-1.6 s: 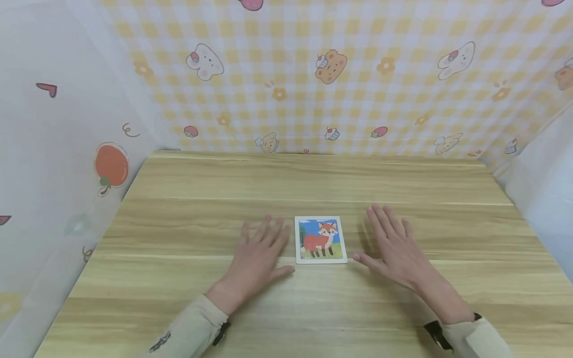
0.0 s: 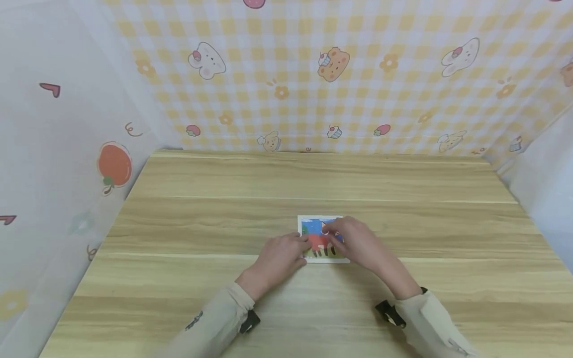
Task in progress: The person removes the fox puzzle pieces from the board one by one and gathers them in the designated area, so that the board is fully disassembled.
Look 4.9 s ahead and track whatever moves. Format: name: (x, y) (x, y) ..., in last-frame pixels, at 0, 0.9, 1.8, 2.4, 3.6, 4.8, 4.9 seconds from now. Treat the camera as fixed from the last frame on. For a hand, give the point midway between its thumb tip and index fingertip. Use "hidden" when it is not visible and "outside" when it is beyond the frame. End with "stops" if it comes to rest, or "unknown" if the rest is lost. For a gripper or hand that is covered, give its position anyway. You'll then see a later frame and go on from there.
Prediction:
blue sky and treetop corner puzzle piece: (309, 225) (309, 226) (307, 227) (308, 225) (310, 226) (353, 217) (353, 218)
right hand: (322, 237) (311, 224) (310, 225) (310, 224) (313, 223) (357, 216) (357, 217)

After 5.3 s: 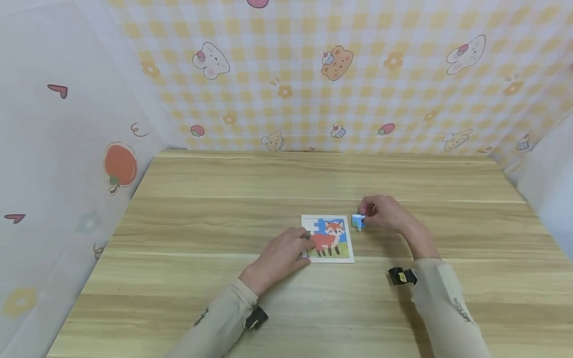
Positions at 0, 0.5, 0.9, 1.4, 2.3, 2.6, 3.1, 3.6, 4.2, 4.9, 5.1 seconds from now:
right hand: (363, 219) (357, 221) (356, 221) (355, 220) (339, 220) (329, 226) stops

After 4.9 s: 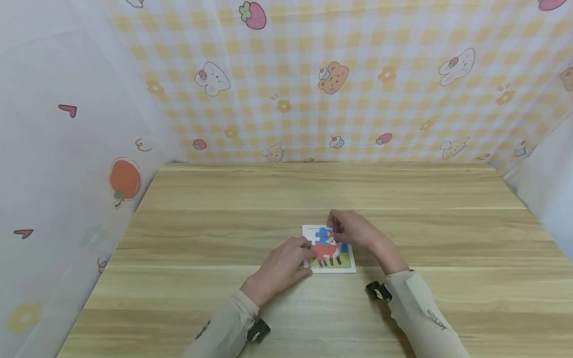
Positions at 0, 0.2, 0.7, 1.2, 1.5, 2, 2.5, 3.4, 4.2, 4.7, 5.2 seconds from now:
blue sky and fox ear puzzle piece: (323, 234) (324, 234) (324, 234) (324, 234) (324, 234) (329, 228) (365, 224) (374, 231) (371, 231) stops
right hand: (327, 234) (329, 234) (328, 234) (327, 235) (327, 234) (332, 230) (369, 225) (378, 231) (376, 232) (376, 230) (364, 227)

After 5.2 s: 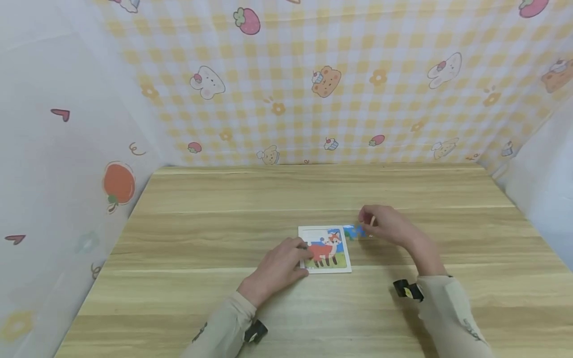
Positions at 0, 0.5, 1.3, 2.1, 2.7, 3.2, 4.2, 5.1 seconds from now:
fox face corner puzzle piece: (335, 236) (335, 236) (333, 236) (334, 235) (334, 235) (334, 235) (335, 236) (383, 223)
left hand: (308, 268) (308, 267) (307, 268) (307, 266) (307, 268) (305, 257) (302, 243) unknown
right hand: (359, 227) (336, 239) (335, 239) (335, 237) (334, 239) (335, 237) (335, 236) (387, 227)

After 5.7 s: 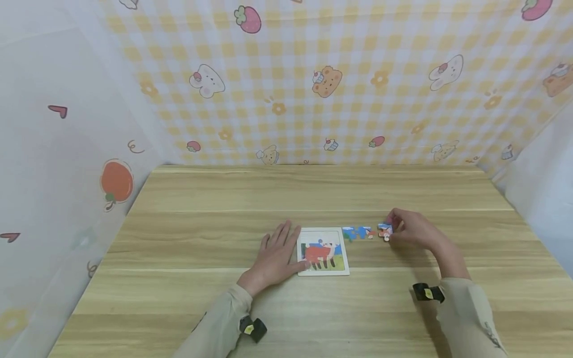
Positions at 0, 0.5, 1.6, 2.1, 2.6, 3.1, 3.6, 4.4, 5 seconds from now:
right hand: (389, 233) (385, 235) (363, 231) (312, 251) (310, 254) (309, 252) (309, 253) (308, 250) (315, 244)

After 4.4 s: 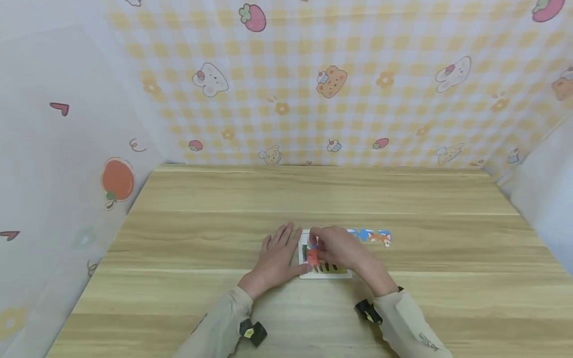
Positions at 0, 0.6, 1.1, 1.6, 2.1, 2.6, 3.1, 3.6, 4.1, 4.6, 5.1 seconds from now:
tree and fox back puzzle piece: (311, 253) (316, 246) (339, 236) (356, 239) (356, 247) (356, 250) (355, 252) (357, 252) (357, 253) (356, 252) hidden
right hand: (310, 252) (318, 246) (341, 235) (359, 241) (361, 248) (361, 251) (362, 253) (363, 253) (363, 253) (362, 246) (336, 249)

